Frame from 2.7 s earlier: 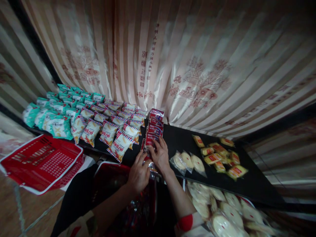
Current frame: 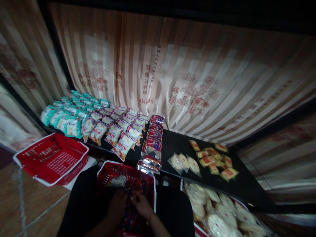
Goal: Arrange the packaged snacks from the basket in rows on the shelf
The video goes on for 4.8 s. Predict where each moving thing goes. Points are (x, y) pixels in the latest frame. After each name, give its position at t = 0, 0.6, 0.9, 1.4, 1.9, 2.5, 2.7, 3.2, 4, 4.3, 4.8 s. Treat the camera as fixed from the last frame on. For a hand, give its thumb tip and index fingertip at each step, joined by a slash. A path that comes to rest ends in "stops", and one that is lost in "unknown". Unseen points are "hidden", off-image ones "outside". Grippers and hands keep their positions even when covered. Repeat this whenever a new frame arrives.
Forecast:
red and silver foil snack packet: (129, 197) (137, 183) (139, 181) (148, 166) (145, 174) (144, 181) (144, 187) (149, 190) (165, 175) (167, 170) (169, 172)
left hand: (124, 201)/(129, 199) (131, 178)/(131, 174) (124, 180)/(125, 175) (134, 176)/(133, 174) (143, 174)/(142, 178) (140, 175)/(135, 184) (141, 180)/(137, 186) (146, 180)/(143, 182) (154, 178)/(151, 180) (161, 180)/(159, 177) (164, 181)/(164, 177)
right hand: (132, 199)/(129, 194) (145, 186)/(144, 191) (154, 180)/(152, 185) (165, 175)/(163, 173) (160, 190)/(156, 186) (168, 170)/(166, 173) (165, 175)/(164, 176) (162, 182)/(154, 182) (169, 176)/(166, 176) (170, 169)/(170, 172) (175, 169)/(174, 170)

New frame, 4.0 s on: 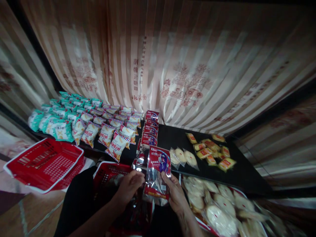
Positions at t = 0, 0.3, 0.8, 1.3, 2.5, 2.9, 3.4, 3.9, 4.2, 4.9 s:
red and silver foil snack packet: (159, 172) (160, 167) (163, 169) (165, 162) (155, 126) (153, 121) (152, 120) stops
left hand: (146, 177)/(144, 178) (154, 178)/(152, 175) (157, 179)/(157, 174) (152, 174)/(152, 162) (157, 143)/(157, 135) (156, 136)/(154, 130) (156, 133)/(154, 128) (155, 130)/(153, 125) stops
right hand: (162, 173)/(160, 173) (164, 166)/(164, 168) (169, 166)/(168, 166) (168, 159)/(169, 157) (158, 125)/(159, 124) unknown

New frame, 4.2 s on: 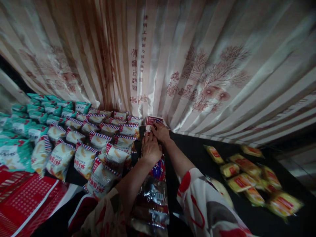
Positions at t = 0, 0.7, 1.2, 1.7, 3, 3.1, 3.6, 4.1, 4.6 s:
left hand: (159, 145)/(156, 136) (159, 146)/(157, 136) outside outside outside outside outside outside outside/(140, 235)
right hand: (152, 126)/(152, 124) (159, 128)/(157, 126) (164, 233)/(161, 206) outside outside outside outside outside outside

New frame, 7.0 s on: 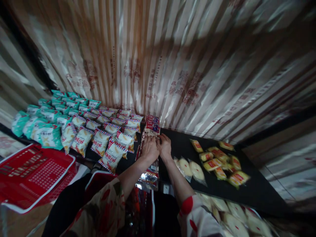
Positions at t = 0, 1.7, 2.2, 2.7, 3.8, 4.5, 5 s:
red and silver foil snack packet: hidden hidden hidden (119, 219) (147, 187) (154, 144) (152, 139)
left hand: (155, 144)/(156, 138) (112, 215)/(117, 205) unknown
right hand: (158, 139)/(156, 136) (127, 210)/(121, 203) unknown

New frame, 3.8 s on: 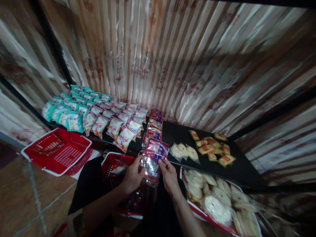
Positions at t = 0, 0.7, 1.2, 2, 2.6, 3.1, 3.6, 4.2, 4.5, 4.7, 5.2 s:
red and silver foil snack packet: (154, 160) (158, 132) (156, 129) stops
red and silver foil snack packet: hidden hidden hidden hidden hidden hidden hidden (124, 191) (126, 188) (134, 181) (156, 150)
left hand: (144, 168)/(143, 154) (154, 136)/(156, 129) (153, 134)/(153, 129) (153, 137)/(155, 133) (132, 177)/(137, 174) unknown
right hand: (159, 160)/(157, 157) (164, 129)/(163, 129) (161, 128)/(163, 127) (161, 131)/(161, 129) (139, 174)/(134, 172) (130, 187)/(125, 178) (131, 186)/(124, 180) (128, 195)/(121, 193) (125, 193)/(124, 196) (131, 184)/(129, 188) (156, 158)/(155, 157)

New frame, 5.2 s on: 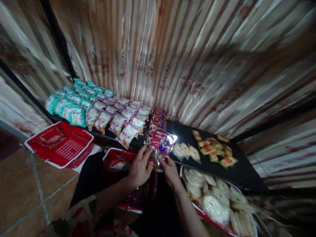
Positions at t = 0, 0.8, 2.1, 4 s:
red and silver foil snack packet: (160, 148) (159, 140) (158, 137) (158, 137)
white snack bag with striped edges: (127, 135) (127, 135) (127, 135) (134, 128)
left hand: (150, 162)/(152, 150) (153, 145)/(156, 144) (135, 152)/(140, 147) (133, 136)/(133, 129)
right hand: (159, 156)/(157, 155) (163, 141)/(165, 139) (142, 142)/(139, 137) (140, 130)/(144, 122)

